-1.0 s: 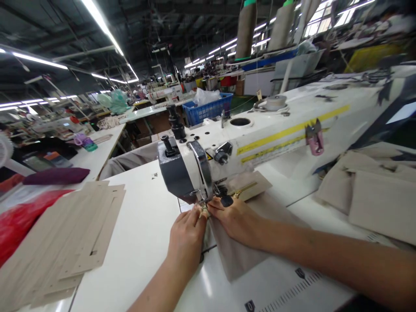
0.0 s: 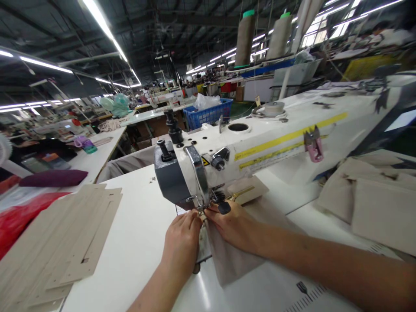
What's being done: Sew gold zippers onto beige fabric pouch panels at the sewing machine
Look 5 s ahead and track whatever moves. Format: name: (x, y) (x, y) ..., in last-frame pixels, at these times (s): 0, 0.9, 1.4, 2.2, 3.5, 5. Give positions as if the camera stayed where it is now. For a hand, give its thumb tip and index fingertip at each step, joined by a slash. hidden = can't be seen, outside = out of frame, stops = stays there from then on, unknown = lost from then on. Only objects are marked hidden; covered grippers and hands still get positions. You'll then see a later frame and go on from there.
beige pouch panel with gold zipper: (239, 227) (227, 267) (230, 266) (228, 269) (224, 267) hidden
left hand: (200, 220)/(203, 220) (199, 234)/(203, 228) (209, 239)/(209, 225) (206, 238)/(208, 229) (203, 237)/(204, 228) unknown

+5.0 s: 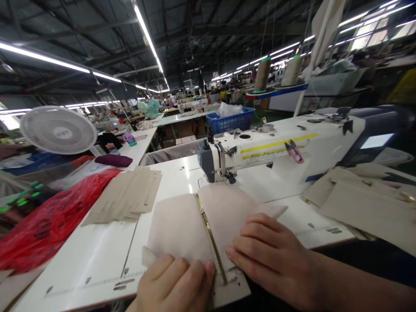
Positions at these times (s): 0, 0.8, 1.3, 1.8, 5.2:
beige pouch panel with gold zipper: (208, 232) (211, 241) (185, 253) (184, 265) hidden
beige pouch panel with gold zipper: (370, 210) (370, 210) hidden hidden (332, 205)
left hand: (200, 273)/(210, 278) (205, 285)/(214, 272) (194, 307)/(200, 293) (185, 218)/(182, 216) unknown
right hand: (244, 265)/(231, 263) (239, 275)/(228, 268) unknown

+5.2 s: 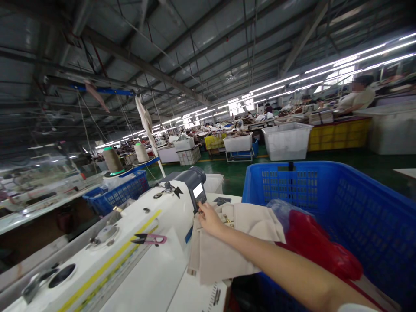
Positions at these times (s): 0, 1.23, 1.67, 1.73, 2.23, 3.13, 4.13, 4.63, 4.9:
beige pouch panel with gold zipper: (221, 253) (210, 263) (214, 261) (210, 260) hidden outside outside outside outside
right hand: (197, 215)/(196, 205) (221, 286)/(214, 261) (242, 285)/(224, 260) (235, 288)/(217, 266) outside unknown

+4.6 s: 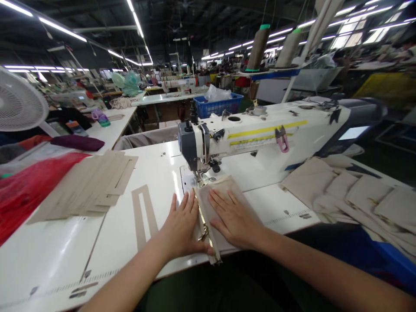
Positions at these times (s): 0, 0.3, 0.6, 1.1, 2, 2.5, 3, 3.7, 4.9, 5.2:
beige pouch panel with gold zipper: (224, 217) (222, 215) (224, 217) (223, 216) (227, 222) (228, 209) (227, 215) (229, 204) (226, 200) (227, 204)
beige slotted zipper trim strip: (145, 217) (145, 217) (156, 240) (167, 233) (210, 210) (220, 197) (219, 205) (210, 202) (206, 192) (208, 196)
left hand: (212, 254)/(200, 198) (213, 273)/(215, 244) (163, 287)/(166, 240) (150, 229)/(165, 215) (193, 213)/(201, 203) unknown
right hand: (212, 219)/(208, 196) (215, 218)/(209, 199) (209, 210)/(200, 199) (206, 210)/(198, 194) (207, 211)/(198, 197) (205, 216)/(201, 192) (208, 212)/(204, 191) (215, 199)/(205, 185) (215, 199)/(203, 182) (213, 196)/(203, 181)

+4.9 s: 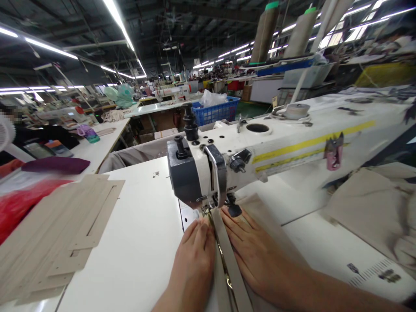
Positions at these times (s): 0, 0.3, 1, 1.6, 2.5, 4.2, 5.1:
beige pouch panel with gold zipper: (254, 256) (256, 262) (245, 236) (253, 240) (243, 217) (241, 220) (241, 208)
beige slotted zipper trim strip: (226, 270) (226, 273) (222, 252) (217, 245) (212, 223) (211, 227) (211, 220)
left hand: (207, 239)/(219, 227) (206, 239)/(218, 228) (204, 233)/(212, 225) (205, 247)/(215, 238) (200, 230)/(211, 223) (221, 271)/(219, 274) (207, 239)/(215, 232)
right hand: (234, 248)/(213, 221) (230, 245)/(212, 219) (219, 226)/(206, 211) (235, 308)/(233, 306) (223, 254)/(216, 256) unknown

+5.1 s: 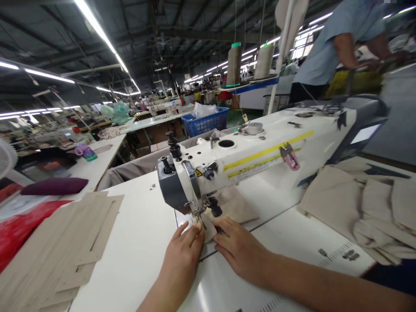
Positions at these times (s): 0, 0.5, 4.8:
beige pouch panel with gold zipper: (229, 211) (226, 208) (244, 243)
beige slotted zipper trim strip: (204, 224) (201, 222) (227, 212)
left hand: (200, 240)/(208, 235) (199, 241)/(208, 234) (199, 234)/(201, 228)
right hand: (217, 244)/(215, 246) (213, 234)/(205, 228) unknown

